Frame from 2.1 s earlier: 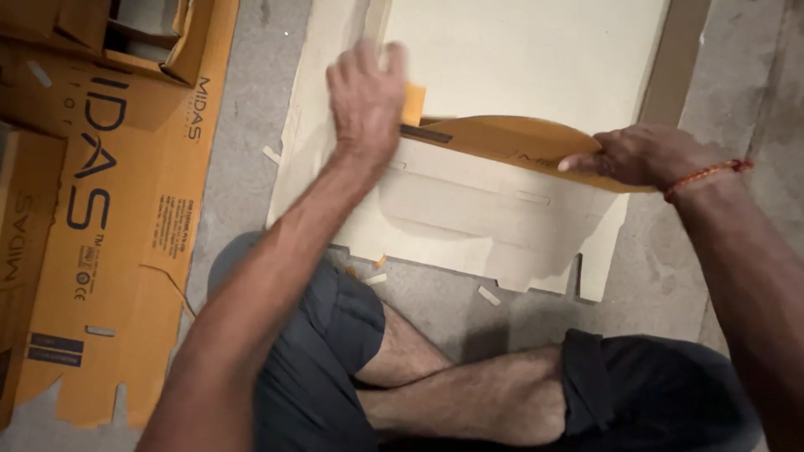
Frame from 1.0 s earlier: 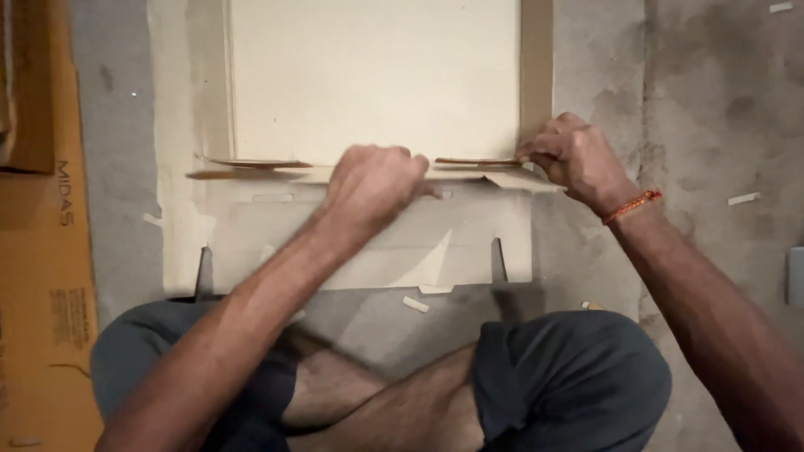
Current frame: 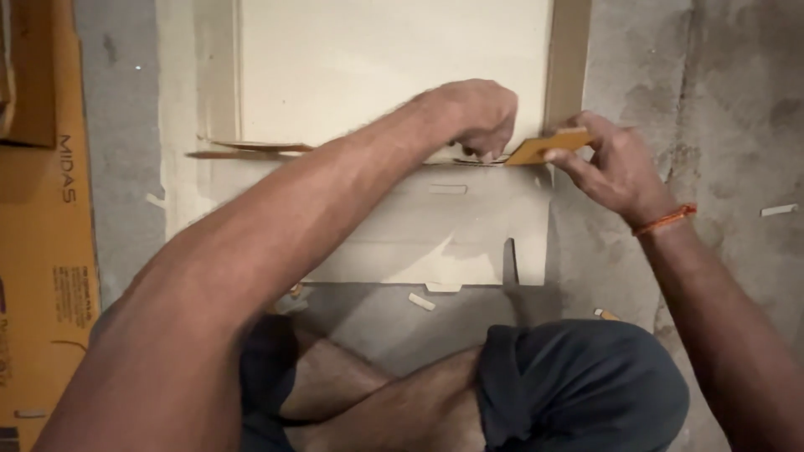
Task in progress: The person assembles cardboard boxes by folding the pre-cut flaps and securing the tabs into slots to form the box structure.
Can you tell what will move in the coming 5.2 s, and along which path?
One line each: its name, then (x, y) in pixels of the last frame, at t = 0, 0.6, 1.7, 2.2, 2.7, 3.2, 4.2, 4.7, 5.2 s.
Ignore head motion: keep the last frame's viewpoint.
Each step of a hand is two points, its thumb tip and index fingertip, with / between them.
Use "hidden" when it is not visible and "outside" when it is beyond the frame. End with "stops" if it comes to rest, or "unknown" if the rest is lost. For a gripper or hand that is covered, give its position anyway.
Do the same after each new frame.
orange and cream cardboard box tray: (392, 63) (400, 75) (434, 16) (414, 8) (412, 4) (412, 6) outside outside outside
left hand: (480, 155)/(483, 155) (470, 158)/(477, 155) (116, 156)/(102, 118) (250, 137)/(224, 148) (238, 109)/(245, 103) (290, 190)/(265, 144) (277, 181)/(277, 167) (293, 194)/(286, 171) (292, 186)/(273, 165)
right hand: (545, 153)/(558, 138) (504, 195)/(512, 154) (544, 163)/(550, 146) (549, 167)/(565, 147) (531, 167)/(535, 145) (532, 174)/(531, 144) (526, 187)/(531, 166) (516, 193)/(513, 177) (503, 202)/(501, 186)

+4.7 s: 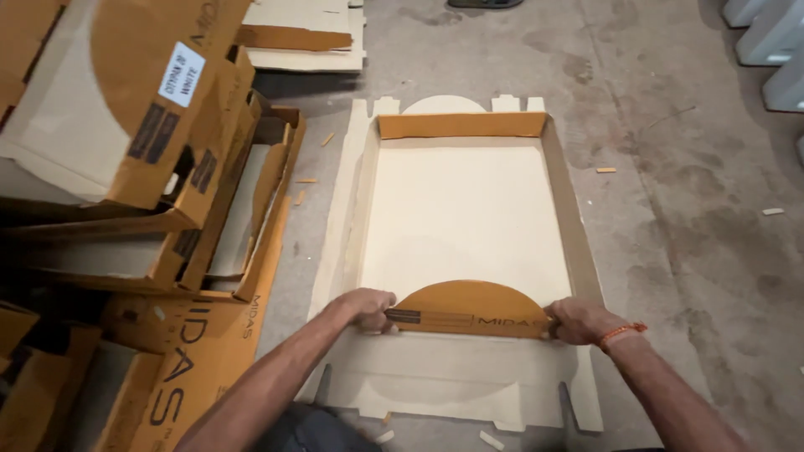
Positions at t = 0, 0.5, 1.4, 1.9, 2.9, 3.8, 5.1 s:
orange and cream cardboard box tray: (465, 220) (467, 224) (458, 203) (467, 216) (481, 229) (441, 228) (394, 193)
left hand: (395, 329)/(390, 318) (393, 326)/(383, 314) (385, 297)/(387, 292) (380, 304)/(385, 302) (383, 314)/(389, 312) (371, 323)/(373, 324) (298, 257)/(336, 238)
right hand: (548, 333)/(545, 324) (540, 340)/(537, 330) (540, 322)/(547, 305) (559, 318)/(552, 310) (553, 336)/(562, 335) (543, 329)/(545, 324) (567, 283)/(554, 276)

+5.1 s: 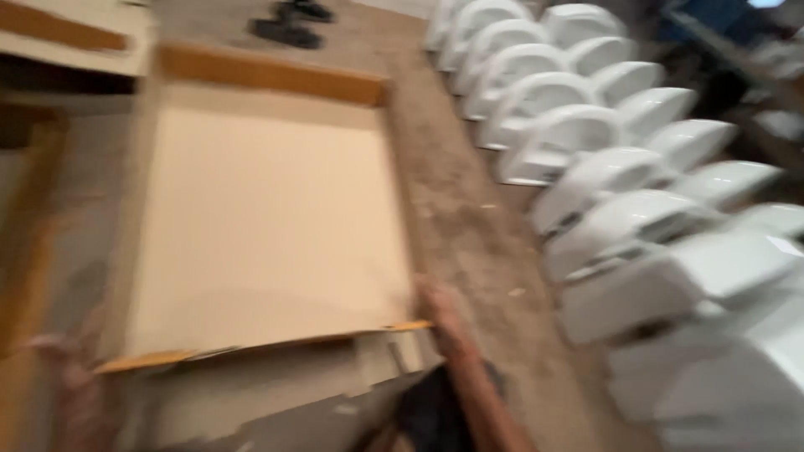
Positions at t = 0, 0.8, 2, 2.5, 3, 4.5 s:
orange and cream cardboard box tray: (264, 207) outside hidden hidden hidden hidden
orange and cream die-cut cardboard box blank: (264, 395) (264, 395) (269, 263) (296, 257) (278, 270) (338, 347)
left hand: (140, 280)/(191, 256) (41, 413)/(79, 348) (212, 315)/(186, 322) unknown
right hand: (429, 294)/(417, 288) outside (403, 301)/(417, 299) (403, 289)/(424, 286) (420, 264)/(419, 250) (386, 285)/(414, 269)

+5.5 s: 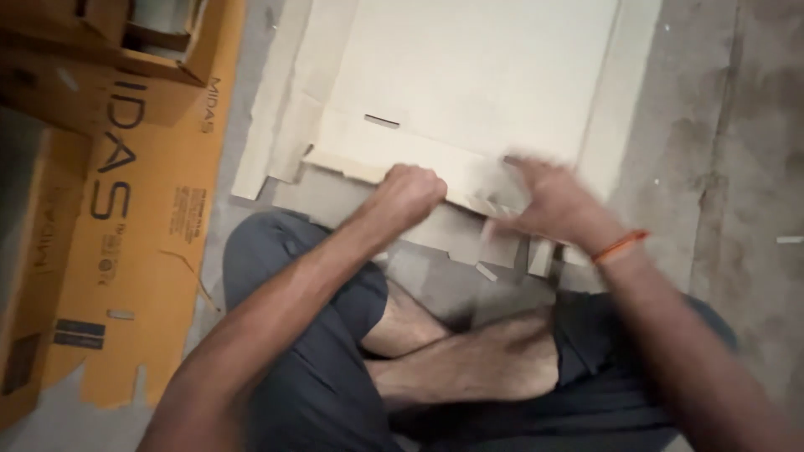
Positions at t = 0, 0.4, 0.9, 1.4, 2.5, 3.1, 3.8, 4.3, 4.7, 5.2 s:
orange and cream die-cut cardboard box blank: (471, 56) (489, 56) (488, 49) (485, 48) (472, 46) (464, 43) (474, 36) (474, 38) (467, 54) (465, 65)
left hand: (427, 194)/(427, 191) (450, 147)/(441, 97) (443, 198)/(452, 133) (443, 201)/(447, 143) (462, 113)/(425, 96) (432, 171)/(437, 166) (446, 208)/(470, 189) (301, 91)/(313, 73) (294, 94)/(303, 80) (330, 100)/(337, 105)
right hand: (520, 211)/(538, 158) (528, 200)/(567, 171) (509, 227)/(523, 151) (517, 215)/(516, 156) (768, 123)/(760, 106) (593, 170)/(591, 169) (591, 150)/(573, 154) (591, 180)/(593, 165) (583, 177)/(581, 171) (577, 177)/(570, 179)

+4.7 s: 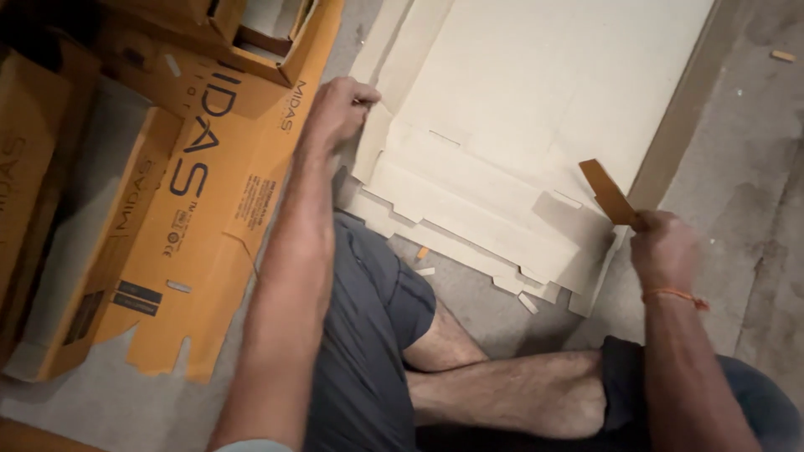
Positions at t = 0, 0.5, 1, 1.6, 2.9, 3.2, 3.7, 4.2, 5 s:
orange and cream die-cut cardboard box blank: (540, 88) (537, 98) (537, 104) (579, 54) (609, 18) (593, 19) (600, 41) (589, 28) (598, 21)
left hand: (366, 104)/(376, 92) (400, 115)/(406, 121) (410, 133)/(409, 128) (436, 179)/(405, 138) (478, 173)/(480, 164) (472, 174)/(472, 164) (445, 183)/(447, 164) (449, 192)/(445, 169) (491, 196)/(497, 187)
right hand: (638, 224)/(637, 217) (633, 222)/(625, 223) (551, 286)/(593, 226) (620, 227)/(622, 220) (576, 214)/(574, 199) (588, 209)/(585, 208) (571, 230)/(577, 229) (577, 229)/(576, 225) (520, 207)/(523, 186)

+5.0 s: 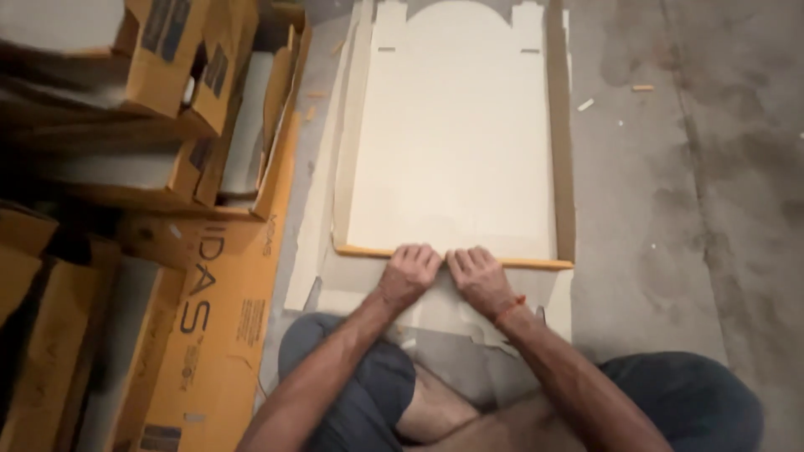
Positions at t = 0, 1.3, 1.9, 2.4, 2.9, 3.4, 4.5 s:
orange and cream die-cut cardboard box blank: (455, 138) (451, 151) (450, 142) (457, 146) (598, 202) (514, 199) (442, 183)
left hand: (430, 274)/(433, 265) (375, 269)/(380, 260) (402, 270)/(393, 256) (365, 210)/(359, 216) (505, 190)/(502, 174) (387, 192)/(391, 193) (318, 245)/(336, 242)
right hand: (458, 276)/(454, 259) (499, 274)/(505, 271) (498, 279)/(503, 269) (587, 240)/(595, 233) (670, 243)/(759, 282) (632, 233)/(633, 233) (583, 258)/(559, 228)

